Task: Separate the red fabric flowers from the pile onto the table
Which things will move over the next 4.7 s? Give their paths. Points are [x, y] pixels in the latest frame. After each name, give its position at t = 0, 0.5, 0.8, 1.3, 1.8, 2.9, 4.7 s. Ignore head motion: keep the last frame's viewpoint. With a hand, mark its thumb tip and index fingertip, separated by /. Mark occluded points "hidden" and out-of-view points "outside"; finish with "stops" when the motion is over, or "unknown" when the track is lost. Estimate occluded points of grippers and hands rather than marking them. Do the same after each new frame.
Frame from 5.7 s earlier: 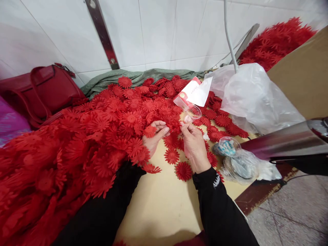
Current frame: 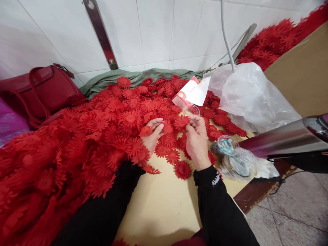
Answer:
red fabric flower: [181, 122] [180, 124] [179, 125] [177, 127] [170, 131] hidden hidden
left hand: [164, 124]/[160, 121] [166, 126]/[161, 119] [166, 125]/[162, 122] [168, 126]/[167, 129] [168, 127]/[167, 130] [163, 127]/[163, 120] unknown

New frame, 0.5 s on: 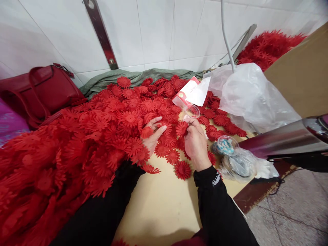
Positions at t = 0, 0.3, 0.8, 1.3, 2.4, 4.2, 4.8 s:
red fabric flower: [180, 124] [180, 126] [178, 128] [171, 131] hidden hidden hidden
left hand: [166, 127]/[161, 119] [166, 125]/[163, 122] [169, 127]/[167, 129] [168, 128]/[167, 130] [163, 127]/[163, 121] unknown

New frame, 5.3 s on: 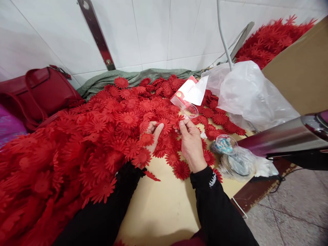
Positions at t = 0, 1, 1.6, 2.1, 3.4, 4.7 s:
red fabric flower: hidden hidden hidden [159, 123] [166, 123] [163, 124]
left hand: [164, 125]/[160, 126] [165, 126]/[162, 128] [163, 126]/[160, 132] [158, 123]/[158, 125] [168, 128]/[162, 118] unknown
right hand: [182, 120]/[179, 128] [175, 122]/[174, 125] [181, 121]/[182, 125] [175, 132]/[172, 125] [174, 126]/[175, 121] [173, 125]/[172, 129]

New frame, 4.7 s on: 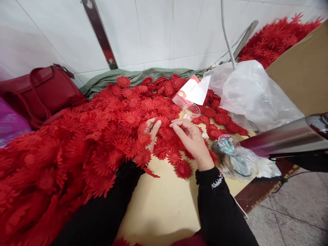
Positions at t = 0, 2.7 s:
right hand: [175, 124]/[174, 128] [201, 183]/[202, 171]

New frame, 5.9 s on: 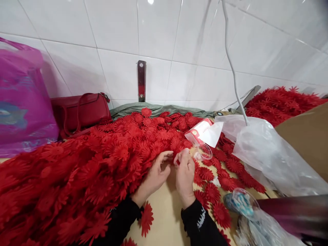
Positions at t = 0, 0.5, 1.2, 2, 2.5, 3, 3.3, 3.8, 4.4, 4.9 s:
red fabric flower: [177, 161] [170, 158] [164, 154] [164, 154] [166, 159] [175, 159] [182, 159] hidden hidden hidden
left hand: [169, 166]/[173, 153] [168, 161]/[170, 157] [164, 152]/[161, 149] [170, 161]/[169, 150] [171, 162]/[169, 158] [172, 163]/[164, 151] [174, 166]/[170, 155] [172, 160]/[168, 158] [163, 151]/[162, 153] [166, 154]/[165, 155]
right hand: [186, 149]/[179, 163] [177, 155]/[166, 153] [158, 161]/[165, 142] [167, 153]/[169, 155] [157, 161]/[169, 143] [182, 149]/[173, 158] [185, 146]/[181, 160] [184, 150]/[169, 144] [166, 155]/[168, 147] [167, 155]/[168, 150]

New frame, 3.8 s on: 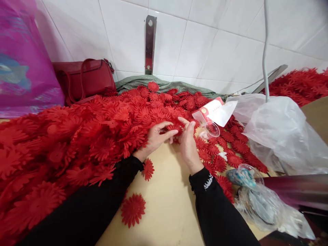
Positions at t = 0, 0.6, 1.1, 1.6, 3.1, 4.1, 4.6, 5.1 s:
red fabric flower: hidden hidden hidden hidden hidden [187, 122] [177, 130] [173, 130]
left hand: [179, 132]/[175, 132] [170, 122]/[169, 125] [173, 126]/[172, 128] [173, 128]/[172, 128] [173, 128]/[172, 130] [166, 124]/[164, 117] [175, 129]/[173, 132] [173, 125]/[168, 132]
right hand: [193, 122]/[176, 119] [173, 128]/[175, 120] [174, 128]/[175, 123] [173, 128]/[175, 125] [177, 128]/[176, 129] [193, 121]/[193, 122] [184, 123]/[181, 125] [173, 129]/[173, 129]

